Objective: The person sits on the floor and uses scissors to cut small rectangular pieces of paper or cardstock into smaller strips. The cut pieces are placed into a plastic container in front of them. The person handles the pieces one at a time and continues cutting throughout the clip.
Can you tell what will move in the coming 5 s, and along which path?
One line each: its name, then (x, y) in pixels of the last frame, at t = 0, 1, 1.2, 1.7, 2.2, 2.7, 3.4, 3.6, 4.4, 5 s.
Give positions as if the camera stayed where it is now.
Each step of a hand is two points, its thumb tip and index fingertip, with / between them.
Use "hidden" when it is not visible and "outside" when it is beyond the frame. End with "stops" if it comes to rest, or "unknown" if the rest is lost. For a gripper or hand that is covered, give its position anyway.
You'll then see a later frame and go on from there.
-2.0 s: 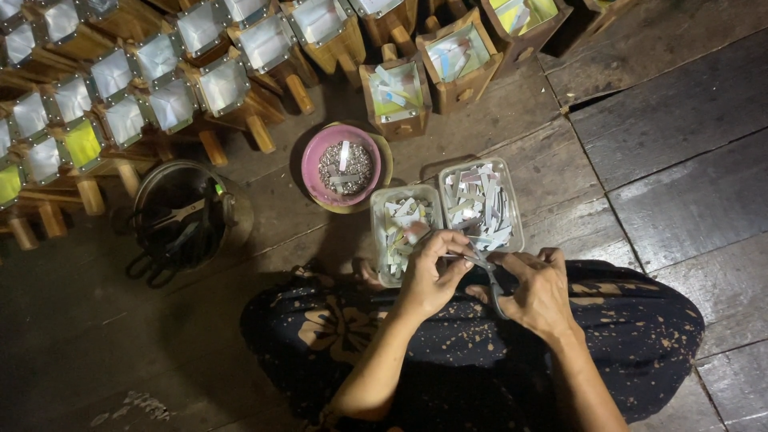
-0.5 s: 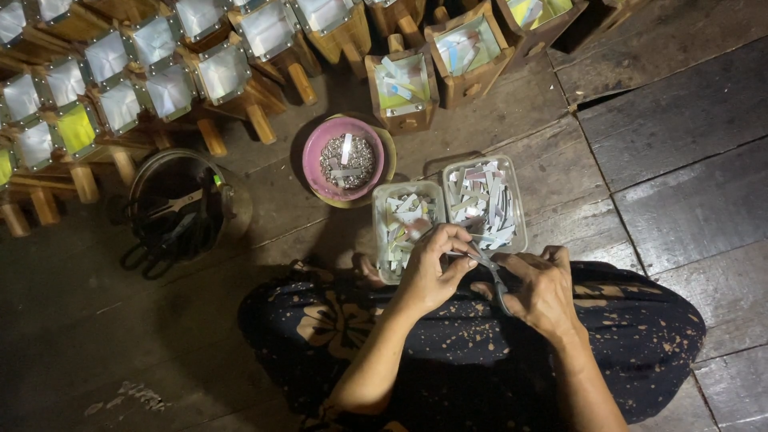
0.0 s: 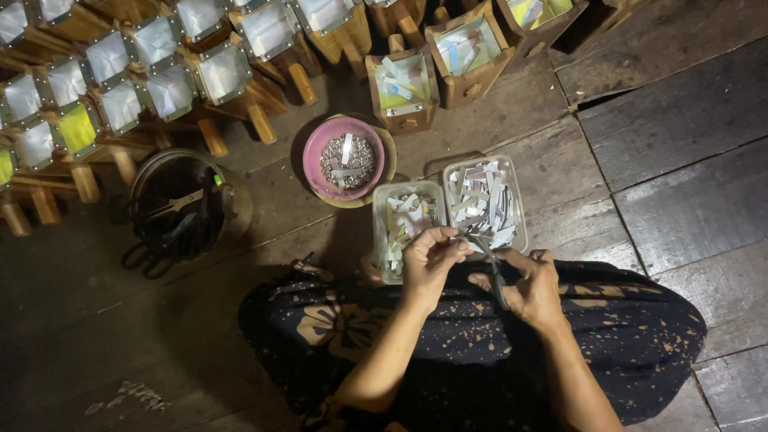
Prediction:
dark-handled metal scissors: (493, 263) (488, 265) (487, 266) (488, 265) (489, 265) (493, 264) (492, 272) (492, 271) (491, 271) (519, 263)
small white paper strip: (464, 239) (466, 250) (466, 250) (467, 251) (469, 248) (471, 252) (463, 260) (463, 260) (461, 260) hidden
left hand: (468, 245)/(458, 235) (473, 257)/(464, 241) (473, 256)/(462, 240) (475, 258)/(463, 242) (475, 256)/(462, 241) (477, 257)/(463, 241) (473, 263)/(468, 243) (474, 264)/(469, 246) (473, 267)/(465, 253) (464, 229)/(465, 223)
right hand: (465, 287)/(477, 268) (488, 290)/(493, 260) (490, 290)/(491, 257) (494, 291)/(494, 261) (493, 288)/(493, 261) (479, 287)/(490, 264) (491, 296)/(494, 266) (496, 297)/(495, 267) (495, 297)/(494, 266) (507, 277)/(518, 248)

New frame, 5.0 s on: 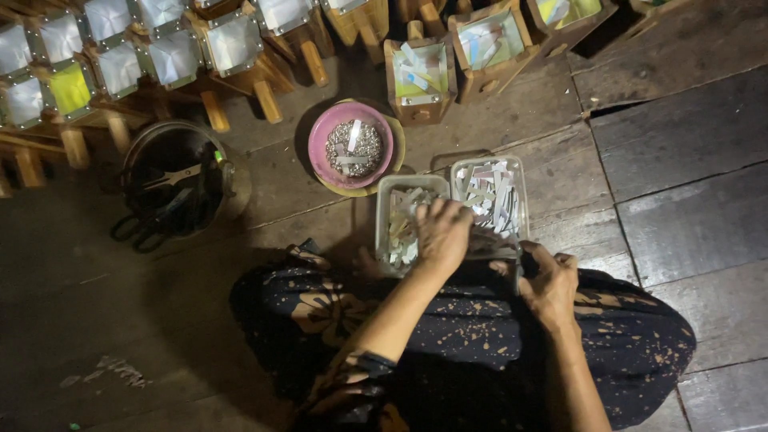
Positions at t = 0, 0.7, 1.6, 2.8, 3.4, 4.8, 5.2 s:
dark-handled metal scissors: (518, 262) (518, 265) (497, 268) (503, 272) (497, 272) stops
small white paper strip: hidden (495, 237) (486, 251) stops
left hand: (467, 224)/(469, 217) (492, 243)/(496, 225) (491, 261)/(489, 257) (485, 259)/(485, 238) (481, 263)/(479, 244) (478, 256)/(474, 240) (481, 265)/(474, 249)
right hand: (505, 275)/(518, 247) (497, 281)/(512, 254) (498, 285)/(505, 262) (490, 296)/(502, 270) (495, 296)/(503, 269) (486, 294)/(497, 269) (495, 295)/(497, 266)

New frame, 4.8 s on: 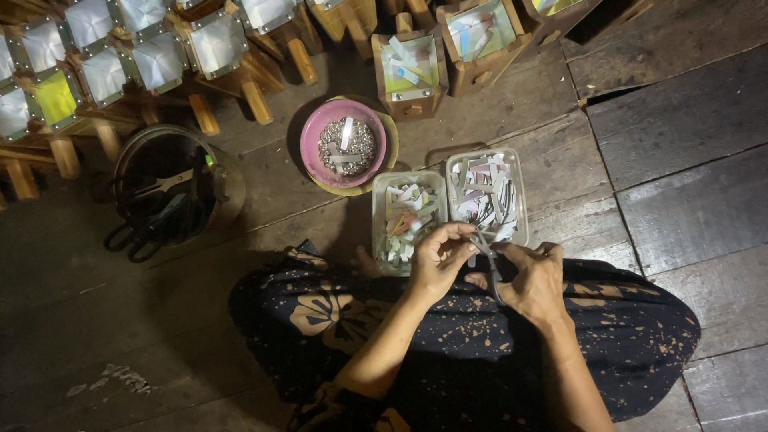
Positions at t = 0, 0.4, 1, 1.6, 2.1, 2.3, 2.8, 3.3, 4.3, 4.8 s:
dark-handled metal scissors: (491, 258) (491, 258) (492, 257) (506, 259) (494, 261) (494, 262) (493, 261) (495, 262) (530, 249) (536, 250)
left hand: (475, 243)/(471, 227) (479, 252)/(471, 237) (479, 251)/(469, 237) (482, 249)/(468, 231) (476, 253)/(467, 234) (477, 253)/(470, 234) (477, 254)/(470, 236) (478, 254)/(469, 236) (506, 205)/(499, 203) (496, 214)/(499, 210)
right hand: (485, 281)/(495, 255) (494, 281)/(495, 253) (501, 286)/(498, 255) (493, 281)/(502, 254) (503, 290)/(502, 257) (507, 293)/(499, 257) (508, 290)/(498, 257) (507, 289)/(499, 255) (511, 261)/(528, 240) (513, 264)/(532, 242)

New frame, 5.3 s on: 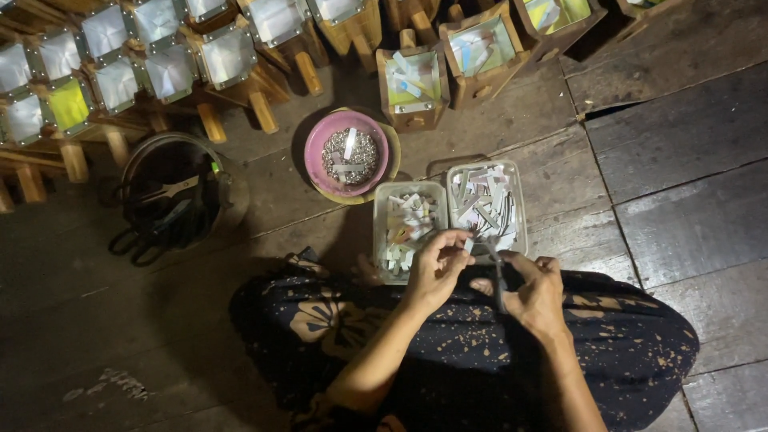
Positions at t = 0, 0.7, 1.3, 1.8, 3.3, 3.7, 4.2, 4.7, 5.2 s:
small white paper strip: (469, 245) (475, 251) (474, 251) (480, 256) (464, 252) (470, 248) (465, 246) (471, 254) (471, 254)
left hand: (466, 252)/(469, 234) (474, 262)/(476, 259) (476, 261)/(477, 259) (483, 266)/(483, 253) (472, 258)/(469, 240) (465, 248)/(458, 238) (466, 253)/(463, 238) (469, 261)/(460, 246) (473, 263)/(462, 249)
right hand: (485, 290)/(499, 266) (488, 287)/(496, 263) (486, 292)/(496, 264) (488, 293)/(495, 268) (498, 300)/(497, 270) (469, 294)/(479, 270) (476, 295)/(487, 269) (485, 291)/(491, 265) (489, 294)/(493, 265)

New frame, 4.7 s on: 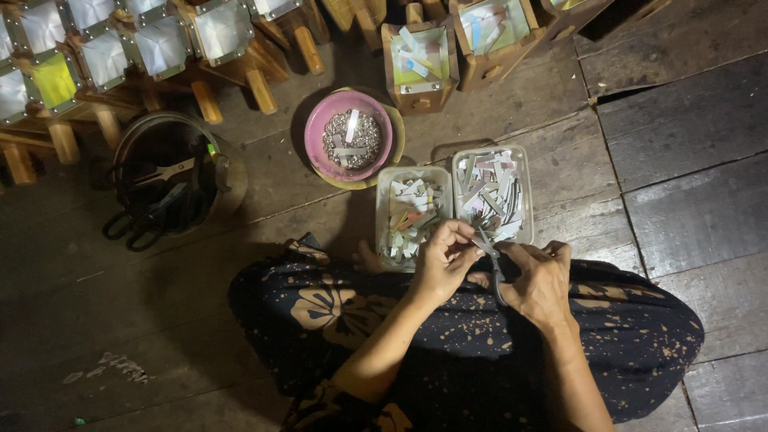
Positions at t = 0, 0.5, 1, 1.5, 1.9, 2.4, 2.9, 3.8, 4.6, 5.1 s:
dark-handled metal scissors: (493, 257) (494, 257) (498, 256) (509, 256) (498, 257) (498, 259) (497, 259) (508, 256) (530, 252) (551, 217)
small white paper strip: (478, 241) (478, 241) (480, 242) (482, 238) (474, 244) (471, 245) (471, 246) (459, 235) hidden hidden
left hand: (476, 249)/(467, 233) (480, 251)/(468, 237) (489, 250)/(474, 236) (483, 246)/(468, 233) (483, 249)/(472, 233) (482, 253)/(473, 238) (482, 253)/(474, 239) (463, 239)/(458, 230) (503, 205)/(498, 198) (451, 173)/(462, 156)
right hand: (491, 279)/(498, 253) (495, 282)/(499, 253) (497, 285)/(503, 255) (494, 273)/(503, 249) (501, 286)/(503, 257) (506, 288)/(502, 257) (506, 287)/(500, 257) (496, 276)/(512, 252) (523, 276)/(527, 244) (516, 237)/(535, 209)

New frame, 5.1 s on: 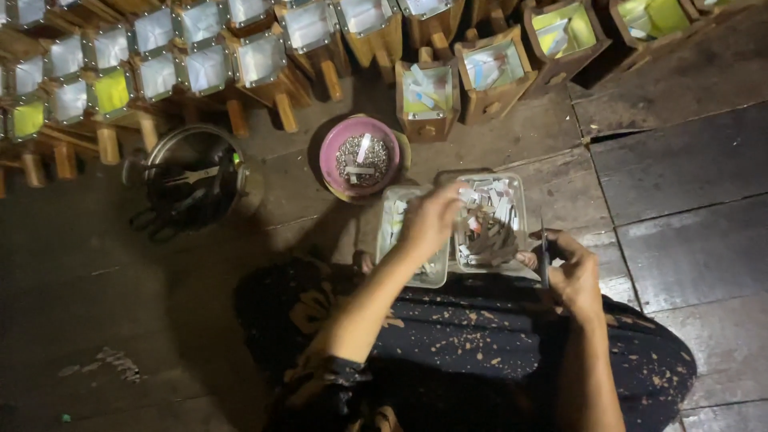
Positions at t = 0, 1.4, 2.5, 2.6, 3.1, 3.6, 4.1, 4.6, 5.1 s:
dark-handled metal scissors: (544, 247) (485, 269) (494, 276) (495, 276) (482, 276) (481, 276) (481, 276) (489, 271) (482, 272)
small white paper strip: (468, 196) (475, 253) (472, 256) (471, 257) (463, 259) stops
left hand: (460, 204)/(469, 190) (476, 261)/(468, 244) (473, 263)/(461, 248) (471, 263)/(459, 246) (466, 266)/(462, 245) (466, 270)/(462, 249) (467, 269)/(462, 249) (460, 253)/(450, 243) (468, 261)/(465, 246)
right hand: (514, 262)/(530, 241) (479, 287)/(490, 267) (471, 287)/(485, 266) (472, 292)/(487, 269) (470, 302)/(484, 274) (478, 299)/(486, 282) (480, 302)/(491, 290) (464, 292)/(475, 271) (467, 294)/(484, 273)

